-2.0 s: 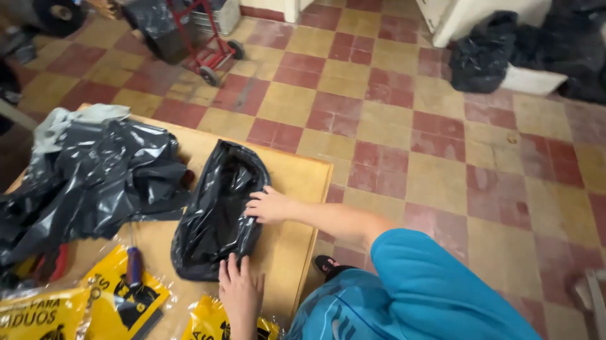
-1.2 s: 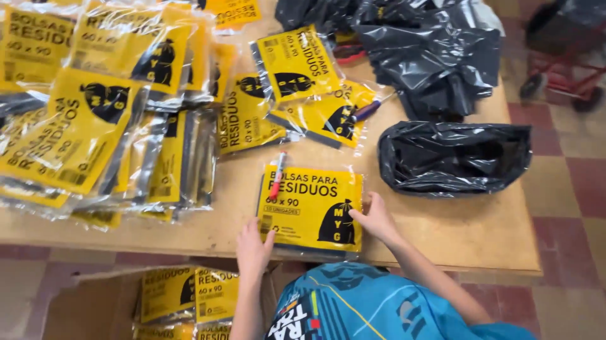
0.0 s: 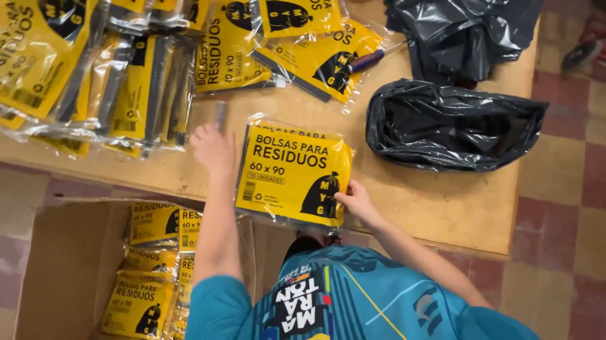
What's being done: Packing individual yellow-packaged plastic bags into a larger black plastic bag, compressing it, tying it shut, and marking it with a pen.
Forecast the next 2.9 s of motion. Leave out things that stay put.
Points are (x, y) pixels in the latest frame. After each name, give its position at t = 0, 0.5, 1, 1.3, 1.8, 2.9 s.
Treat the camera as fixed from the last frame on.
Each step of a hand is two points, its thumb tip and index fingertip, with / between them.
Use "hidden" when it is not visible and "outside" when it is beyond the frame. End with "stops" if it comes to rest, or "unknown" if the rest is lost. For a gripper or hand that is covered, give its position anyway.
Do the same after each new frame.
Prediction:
marker with red cap: (220, 115) (195, 126) stops
stack of yellow bag packets: (294, 176) (284, 164) (286, 171) (274, 185) (269, 191) (283, 187)
left hand: (233, 135)/(213, 132) (243, 160)/(230, 160) (255, 178)/(243, 176) (238, 203)/(224, 203) (230, 220)/(228, 217) (243, 208)/(243, 209)
right hand: (329, 196)/(335, 186) (321, 185)/(330, 180) (318, 167)/(327, 165) (329, 157)/(331, 154) (318, 172)/(321, 172) (309, 172)/(309, 162)

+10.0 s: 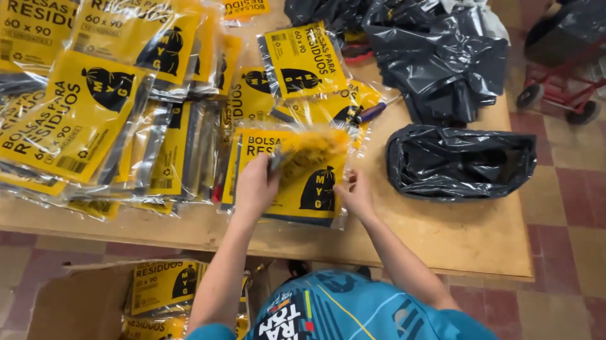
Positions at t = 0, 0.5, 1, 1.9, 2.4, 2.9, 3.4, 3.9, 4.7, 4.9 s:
stack of yellow bag packets: (279, 184) (279, 184) (279, 184) (279, 184) (279, 184) (294, 168) (286, 170) (310, 163) (294, 173) (300, 171)
yellow bag packet: (308, 159) (410, 227) (417, 227) (418, 217) (422, 219) (417, 218) (417, 218) (417, 218) hidden hidden
yellow bag packet: hidden hidden hidden hidden hidden hidden hidden (349, 191) (419, 210) (419, 210)
left hand: (279, 172)/(273, 165) (346, 221)/(345, 212) (375, 220)/(363, 215) (383, 229)/(370, 223) (374, 222)/(370, 204) (257, 170)/(231, 169) (246, 170)/(232, 167) (320, 207)/(321, 208) (265, 182)/(242, 180) (266, 177)/(253, 173)
right hand: (333, 185)/(351, 169) (460, 206)/(456, 208) (477, 239)/(477, 234) (457, 225)/(465, 219) (446, 230)/(457, 225) (351, 208)/(357, 187) (322, 207)/(322, 183) (383, 194)/(401, 171) (381, 196)/(384, 180) (332, 202)/(329, 179)

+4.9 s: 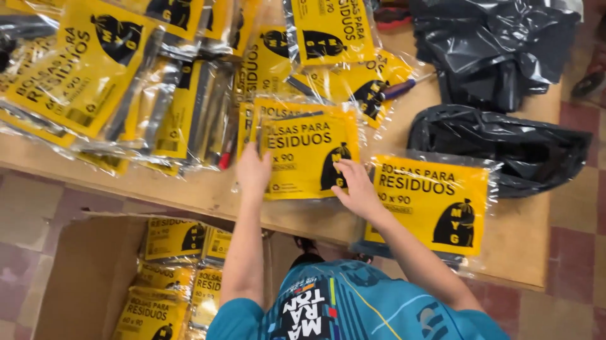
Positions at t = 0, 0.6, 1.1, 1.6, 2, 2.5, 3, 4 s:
yellow bag packet: hidden hidden (393, 174) (424, 211) (429, 208) (429, 208) (429, 208) hidden
yellow bag packet: hidden hidden hidden hidden hidden hidden (346, 172) (433, 207)
left hand: (270, 155)/(257, 149) (274, 142)/(250, 137) (364, 205)/(359, 194) (363, 183)/(351, 176) (255, 149)/(241, 144) (266, 143)/(247, 134) (307, 192)/(315, 181) (257, 152)/(242, 152)
right hand: (334, 189)/(334, 165) (327, 187)/(320, 164) (433, 169)/(433, 155) (479, 215)/(483, 213) (357, 183)/(362, 166) (305, 191)/(300, 168) (373, 181)/(386, 158) (510, 200)/(525, 193)

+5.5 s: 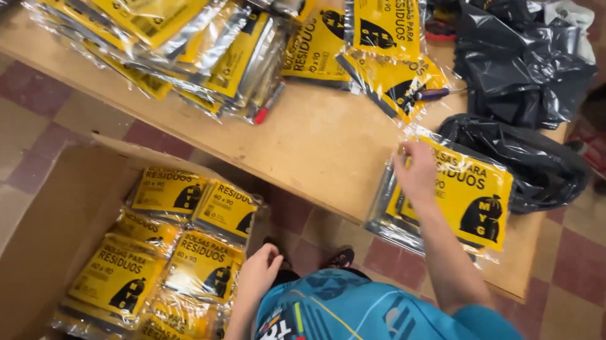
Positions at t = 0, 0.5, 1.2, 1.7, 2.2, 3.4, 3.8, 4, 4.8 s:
stack of yellow bag packets: (453, 198) (453, 198) (453, 198) (453, 198) (445, 200) (442, 210) (449, 208) (446, 207) (442, 212)
yellow bag packet: (385, 26) (385, 26) outside (521, 235) (451, 194) (448, 207) (451, 207) (449, 206) (446, 211)
left hand: (280, 257)/(276, 259) (232, 256)/(228, 257) (290, 174)/(287, 172) (422, 221)/(424, 216) (410, 181)/(402, 173) (401, 230)/(380, 242) (409, 188)/(378, 181) (437, 183)/(393, 183) (422, 209)/(401, 197)
right hand: (400, 152)/(401, 147) (378, 72)/(372, 81) outside outside/(590, 212) (507, 214)/(508, 214) (398, 166)/(406, 145) (493, 217)/(520, 214) (473, 208)/(485, 208) (499, 228)/(480, 210)

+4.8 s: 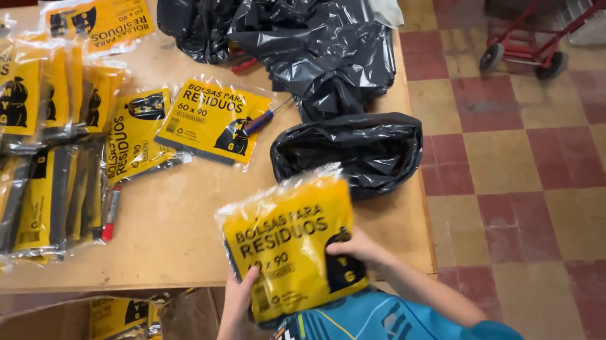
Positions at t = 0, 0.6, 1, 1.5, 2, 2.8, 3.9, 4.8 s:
open black plastic bag: (348, 151) (348, 151) (292, 211) (284, 246) (284, 223) (287, 212) (264, 210) (284, 227)
stack of yellow bag packets: (292, 247) (360, 150) (356, 186) (343, 219) (340, 214) (359, 201) (301, 217) (289, 226)
yellow bag packet: (294, 246) (363, 147) (358, 185) (346, 218) (342, 213) (359, 201) (301, 217) (289, 226)
left hand: (258, 262)/(249, 252) (329, 145)/(305, 150) (318, 255)/(299, 257) (267, 193)/(267, 195) (305, 161)/(306, 152) (342, 254)/(340, 255) (335, 264)/(331, 261) (341, 265)/(336, 264)
right hand: (330, 248)/(324, 227) (379, 152)/(383, 150) (377, 192)/(379, 182) (369, 231)/(366, 210) (363, 225)/(364, 208) (356, 213)/(355, 203) (312, 224)/(312, 211) (323, 153)/(338, 166)

